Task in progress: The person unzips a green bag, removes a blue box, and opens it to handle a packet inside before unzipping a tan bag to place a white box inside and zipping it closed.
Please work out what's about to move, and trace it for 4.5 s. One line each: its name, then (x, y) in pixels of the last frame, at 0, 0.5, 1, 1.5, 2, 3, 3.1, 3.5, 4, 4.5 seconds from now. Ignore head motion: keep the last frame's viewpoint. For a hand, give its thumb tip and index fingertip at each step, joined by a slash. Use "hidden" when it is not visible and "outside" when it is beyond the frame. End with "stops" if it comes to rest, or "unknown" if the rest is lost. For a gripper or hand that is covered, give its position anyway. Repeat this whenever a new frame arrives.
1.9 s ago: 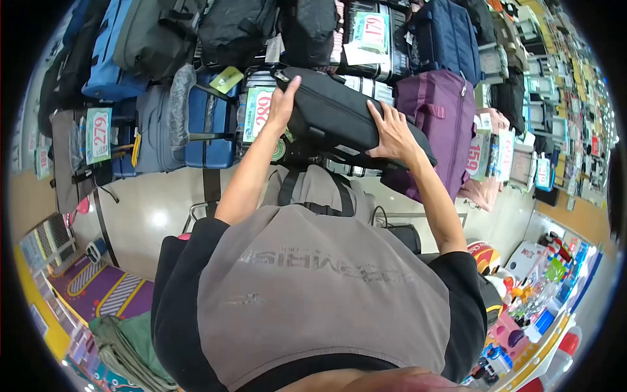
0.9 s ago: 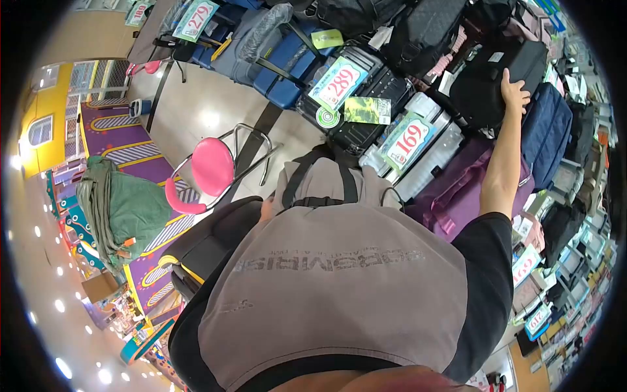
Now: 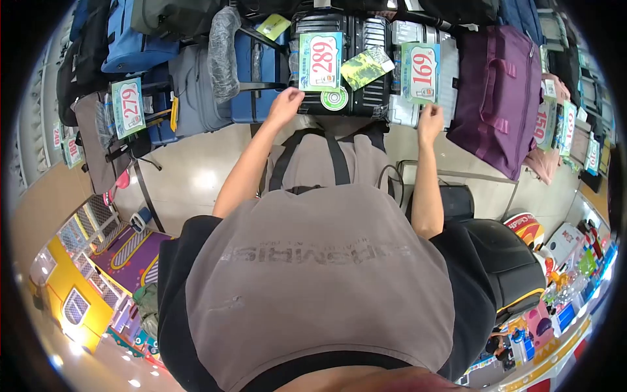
suitcase pull handle with 289 price sign: (319, 61) (321, 61) (320, 60) (312, 51) stops
suitcase pull handle with 169 price sign: (420, 72) (420, 72) (420, 72) (420, 72) (420, 72) (426, 80) (425, 81) (423, 81) (433, 85) (431, 75)
left hand: (302, 94)/(300, 94) (292, 62)/(293, 64) (295, 59)/(299, 65) (270, 54)/(278, 58) (275, 63)/(267, 65) (320, 204)/(321, 204) (321, 208)/(321, 208) (331, 217)/(335, 215) (341, 146)/(341, 145) (406, 62)/(402, 65)
right hand: (428, 104)/(428, 107) (409, 145)/(412, 146) (410, 209)/(410, 214) (410, 159)/(412, 163) (436, 63)/(435, 59) (403, 71)/(402, 65) (402, 70)/(400, 66) (401, 76)/(397, 66) (400, 74)/(406, 64) (471, 134)/(476, 132)

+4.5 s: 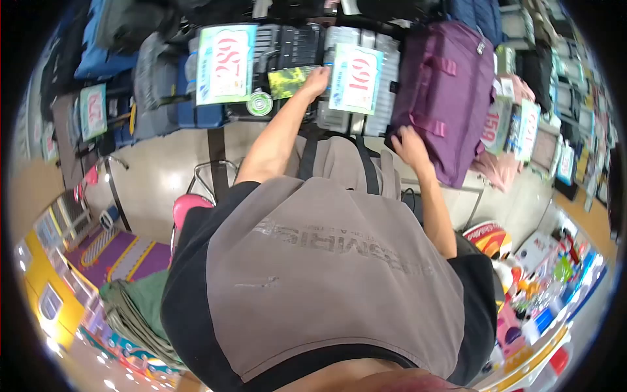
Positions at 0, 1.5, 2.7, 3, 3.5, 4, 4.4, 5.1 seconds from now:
suitcase pull handle with 289 price sign: (225, 64) (225, 64) (222, 64) (230, 61) (207, 58) stops
left hand: (327, 67)/(327, 70) (330, 77)/(332, 78) (177, 67)/(171, 65) (190, 62)/(199, 60) (165, 59)/(175, 57) (219, 50)/(228, 43) (334, 60)/(349, 67) (305, 81)/(313, 80)
right hand: (394, 137)/(401, 135) (373, 106)/(370, 111) (258, 105)/(262, 104) (240, 76)/(239, 76) (218, 83)/(215, 81) (258, 139)/(264, 139) (402, 93)/(390, 90) (358, 94)/(351, 91)

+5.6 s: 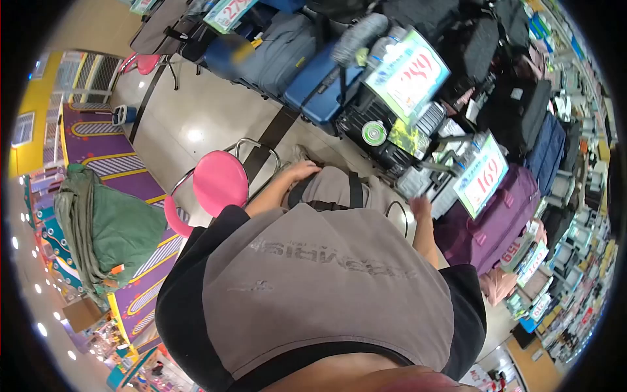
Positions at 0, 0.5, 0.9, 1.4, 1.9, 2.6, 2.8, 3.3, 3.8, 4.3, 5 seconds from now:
gray-green duffel bag: outside outside outside outside outside outside (343, 10) (282, 63) (267, 52) (279, 58) (250, 73)
left hand: (319, 169)/(316, 168) (254, 161)/(255, 165) (247, 150)/(249, 152) (224, 108)/(224, 111) (183, 90)/(185, 93) (185, 86)/(188, 88) (188, 63)/(192, 66) (237, 16)/(254, 22) (208, 20)/(222, 17) (211, 10)/(225, 14) (192, 40)/(195, 36)
right hand: (424, 192)/(415, 194) (334, 143)/(335, 148) (339, 155)/(342, 161) (307, 102)/(307, 107) outside outside outside (156, 38)/outside (242, 62)/(247, 16) (274, 80)/(292, 42) (199, 20)/(204, 12)

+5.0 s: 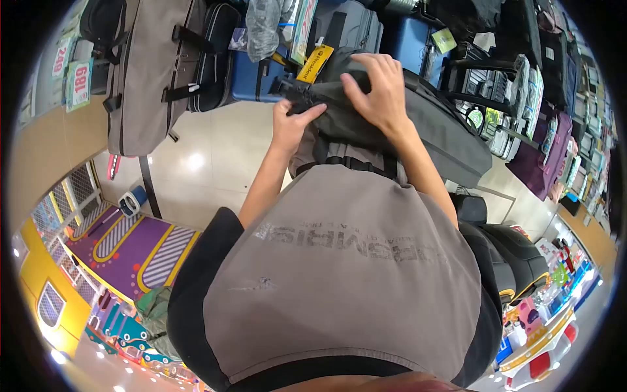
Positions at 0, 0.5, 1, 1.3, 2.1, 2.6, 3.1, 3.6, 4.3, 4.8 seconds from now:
gray-green duffel bag: (397, 118) (399, 117) (402, 122) (407, 120) (430, 123) (430, 124) (428, 112) (434, 106) (430, 131) (434, 145)
blue shoe box: hidden hidden hidden hidden hidden (402, 113) (402, 113) (383, 83) (373, 96) (381, 119)
left hand: (324, 109)/(320, 98) (290, 95)/(299, 94) (295, 85)/(300, 109) (297, 76)/(295, 102) (332, 70)/(307, 67) (409, 107)/(413, 75) (409, 50)/(389, 48) (397, 37)/(389, 26) (357, 95)/(356, 91) (372, 85)/(371, 74)
right hand: (348, 76)/(357, 58) (313, 107)/(313, 101) (313, 103)/(320, 97) (384, 107)/(385, 109) (486, 157)/(479, 147) (489, 146)/(478, 137) (491, 133)/(481, 127) (412, 105)/(429, 76) (395, 127)/(398, 71) (398, 158)/(399, 104)

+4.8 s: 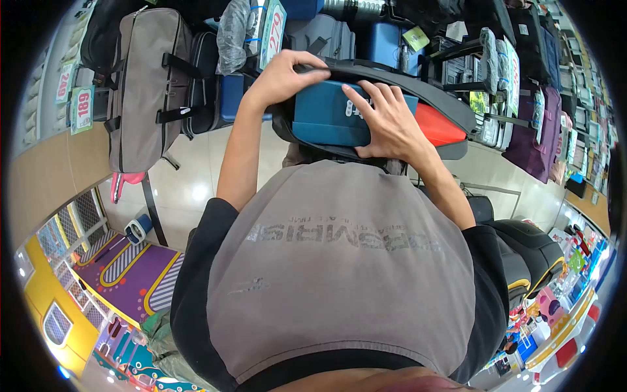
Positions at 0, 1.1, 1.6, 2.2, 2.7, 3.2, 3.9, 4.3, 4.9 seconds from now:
gray-green duffel bag: (377, 108) (302, 83) (302, 83) (302, 83) (302, 83) (302, 83) hidden hidden hidden
blue shoe box: (348, 113) (435, 86) (380, 88) (391, 85) (394, 82) (385, 91) (395, 87) (384, 99) (383, 110)
blue box lid with white logo: hidden (435, 76) (387, 80) (397, 77) (400, 70) (417, 64) (533, 121) hidden hidden
white tissue paper: hidden hidden hidden hidden hidden hidden (372, 70) (376, 89) (372, 108)
left hand: (323, 76)/(324, 68) (275, 64)/(278, 53) (288, 59)/(301, 54) (319, 81)/(314, 52) (317, 72)/(316, 57) (345, 96)/(317, 52) (262, 86)/(288, 68) (281, 77)/(287, 55) (280, 33)/(317, 33)
right hand: (363, 143)/(348, 86) (579, 137)/(563, 92) (474, 117)/(458, 109) (475, 99)/(483, 96) (362, 129)/(378, 65) (373, 116)/(381, 68) (542, 148)/(533, 139) (447, 137)/(438, 136) (415, 145)/(431, 79)

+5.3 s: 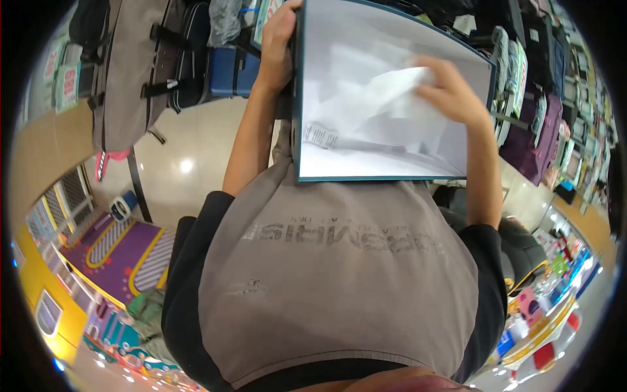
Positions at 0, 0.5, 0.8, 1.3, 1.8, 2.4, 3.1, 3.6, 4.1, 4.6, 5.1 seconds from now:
blue shoe box: (390, 96) (389, 98) (386, 96) (388, 93) (386, 99) (380, 109) (396, 90) (398, 106) (382, 97) (382, 93) (397, 92)
blue box lid with white logo: hidden hidden hidden hidden hidden hidden hidden hidden (554, 83) (386, 83) (401, 84)
white tissue paper: (382, 90) (541, 135) (467, 94) (417, 89) (419, 104) (379, 100) (437, 97) (429, 126) (397, 122) hidden hidden
small silica gel packet: (320, 136) (319, 126) (317, 125) (312, 126) (329, 112) (444, 184) (350, 101) (357, 106) (336, 101) hidden hidden
left hand: (280, 15)/(309, 1) outside/(330, 3) outside/(327, 1) (297, 0)/(324, 1) (299, 4)/(329, 5) (314, 11)/(345, 10) (310, 7)/outside (299, 48)/(311, 14) (295, 46)/(298, 16) (271, 10)/(306, 16) (316, 47)/(321, 39)
right hand: (416, 88)/(406, 67) (475, 103)/(483, 90) (459, 95)/(467, 67) (345, 124)/(338, 97) (331, 117)/(321, 112) (469, 172)/(463, 172) (475, 114)/(469, 111) (459, 124)/(458, 122) (551, 96)/(562, 90) (472, 121)/(489, 107) (491, 143)/(476, 123)

